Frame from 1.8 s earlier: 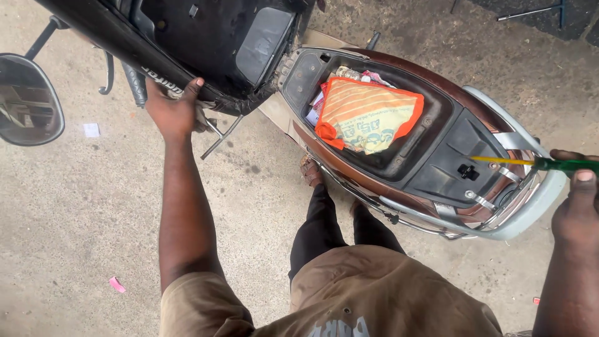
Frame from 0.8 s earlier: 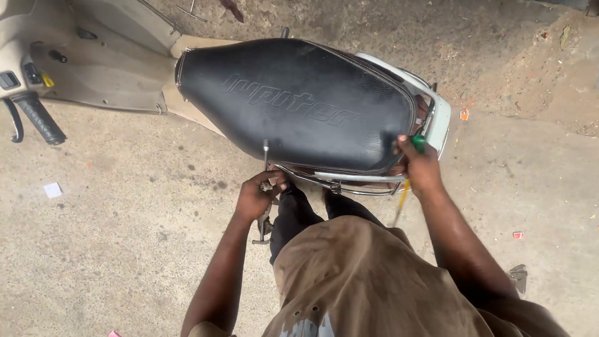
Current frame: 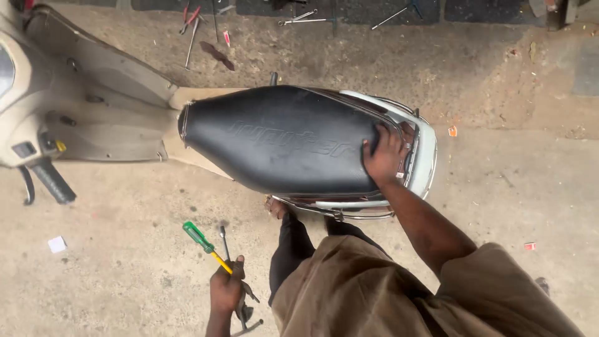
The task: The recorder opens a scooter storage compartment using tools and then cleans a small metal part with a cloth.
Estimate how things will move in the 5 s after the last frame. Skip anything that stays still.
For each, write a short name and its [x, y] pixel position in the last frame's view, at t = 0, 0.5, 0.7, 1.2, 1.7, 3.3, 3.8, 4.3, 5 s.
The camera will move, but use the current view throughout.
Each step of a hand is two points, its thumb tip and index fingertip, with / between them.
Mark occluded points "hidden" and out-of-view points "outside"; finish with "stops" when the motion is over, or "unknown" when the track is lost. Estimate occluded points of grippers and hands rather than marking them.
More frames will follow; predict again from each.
black scooter seat: [295, 140] [297, 143] [294, 145] [281, 147] [292, 142] stops
green and yellow screwdriver: [213, 253] [225, 249] [230, 257] [231, 279] [251, 277] hidden hidden [166, 259] [509, 327]
steel T-handle socket wrench: [232, 276] [239, 279] [243, 291] [244, 321] [249, 302] hidden hidden [156, 266] [472, 291]
dirty grey rag: [246, 300] [246, 306] [251, 315] [253, 335] hidden hidden hidden hidden [444, 322]
scooter key: hidden hidden hidden hidden hidden [95, 84] [84, 77] [81, 75] hidden
left hand: [235, 249]/[236, 264] [245, 259]/[243, 271] [251, 266]/[247, 279] [256, 285]/[251, 299] [263, 288]/[256, 302] unknown
right hand: [365, 142]/[380, 125] [386, 151]/[404, 150] [376, 157]/[398, 132] [351, 147]/[355, 129] [335, 222]/[340, 219] [103, 91]/[99, 85] [95, 86]/[87, 80] [154, 144]/[153, 133] [510, 314]/[491, 299]

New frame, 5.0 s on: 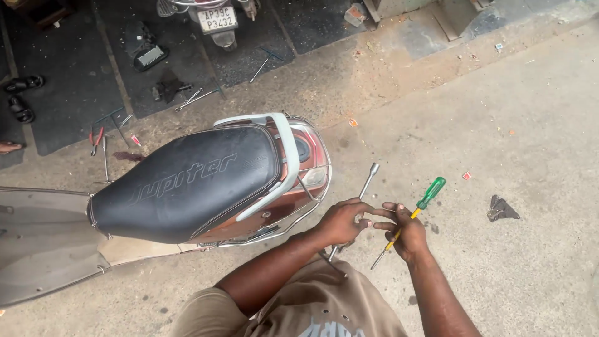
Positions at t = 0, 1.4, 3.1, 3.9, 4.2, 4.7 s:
green and yellow screwdriver: [412, 217] [322, 21] [189, 91] stops
steel T-handle socket wrench: [358, 201] [312, 25] [172, 86] stops
dirty grey rag: [348, 236] [347, 71] [238, 116] [280, 120] [268, 122] [258, 126]
round metal oil pot: hidden hidden hidden hidden [217, 173] [170, 117]
left hand: [368, 223]/[373, 211] [329, 58]/[331, 63] [247, 119]/[241, 123] [280, 125]/[283, 123] [266, 129]/[268, 129] [262, 122]/[253, 133]
right hand: [401, 204]/[387, 204] [324, 21]/[336, 15] [228, 133]/[228, 139] [234, 194]/[229, 197] [230, 170]/[227, 172] [187, 117]/[182, 117]

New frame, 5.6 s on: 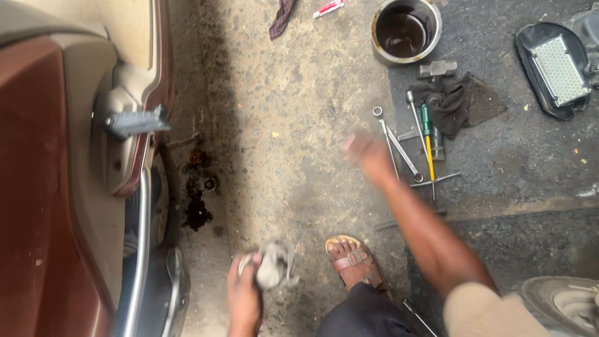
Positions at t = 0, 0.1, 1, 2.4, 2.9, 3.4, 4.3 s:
dirty grey rag: [273, 267] [287, 237] [275, 260] hidden hidden hidden [216, 199]
left hand: [257, 258]/[258, 253] [278, 238]/[270, 226] [270, 244]/[264, 233] [186, 263]/[172, 254] [189, 264]/[177, 252] [192, 260]/[181, 247] [200, 258]/[191, 241]
right hand: [354, 146]/[355, 140] [312, 212]/[307, 202] [296, 245]/[279, 248] [132, 192]/[122, 188] [120, 188]/[111, 187] [114, 204]/[106, 202] [229, 165]/[216, 169]

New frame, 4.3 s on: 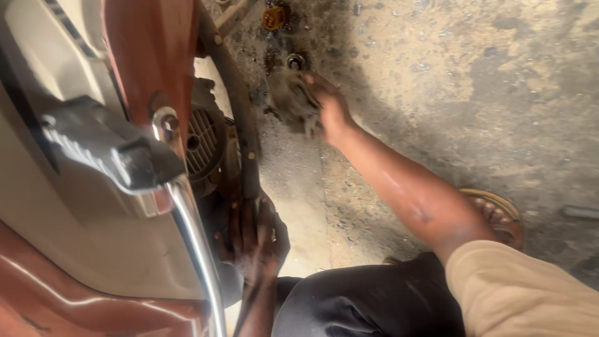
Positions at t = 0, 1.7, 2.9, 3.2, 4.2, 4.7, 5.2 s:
dirty grey rag: [295, 101] hidden hidden [377, 331] stops
small orange oil strainer: [274, 17] outside outside outside [508, 225] [493, 213] [487, 249]
maroon striped cloth: hidden outside [486, 204] [424, 235] [475, 211] [455, 218] [455, 233]
right hand: [309, 84]/[292, 81] outside outside outside [525, 281]/[536, 271] [516, 248]/[530, 233] [490, 286]/[498, 280]

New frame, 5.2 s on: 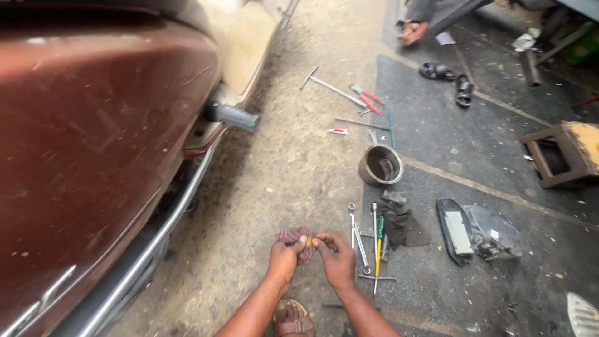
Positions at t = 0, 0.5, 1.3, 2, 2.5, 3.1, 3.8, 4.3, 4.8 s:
small orange oil strainer: [309, 242] [287, 243] [274, 238] [269, 247] [276, 243] [291, 231] [284, 224] [265, 233] [228, 237]
maroon striped cloth: [297, 241] [272, 246] [261, 238] [258, 241] [264, 236] [268, 228] [264, 213] [250, 230] [206, 239]
left hand: [303, 237]/[309, 236] [281, 242]/[284, 242] [264, 237]/[263, 237] [268, 238]/[270, 248] [272, 230]/[276, 237] [279, 225]/[280, 236] [273, 218]/[276, 217] [257, 229]/[254, 228] [204, 237]/[214, 251]
right hand: [314, 243]/[316, 235] [294, 244]/[293, 235] [277, 238]/[276, 236] [279, 245]/[283, 244] [285, 245]/[286, 240] [287, 244]/[287, 224] [283, 237]/[282, 219] [260, 245]/[263, 220] [224, 251]/[220, 230]

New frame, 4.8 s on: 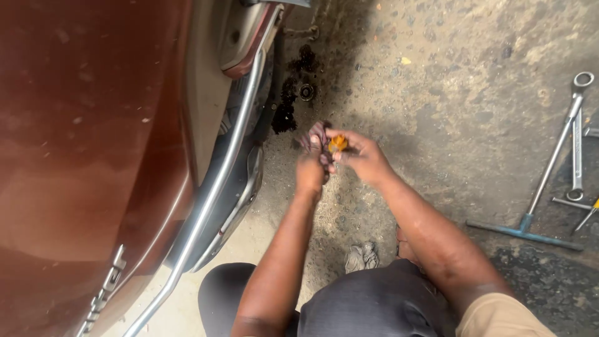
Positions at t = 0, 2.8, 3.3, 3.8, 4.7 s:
small orange oil strainer: [338, 144] hidden hidden hidden [533, 139]
maroon striped cloth: [318, 142] hidden hidden [256, 186] [373, 188]
right hand: [333, 161]/[329, 136] [226, 77]/[222, 66] [228, 70]/[227, 63] [250, 100]/[254, 94] [447, 185]/[453, 167]

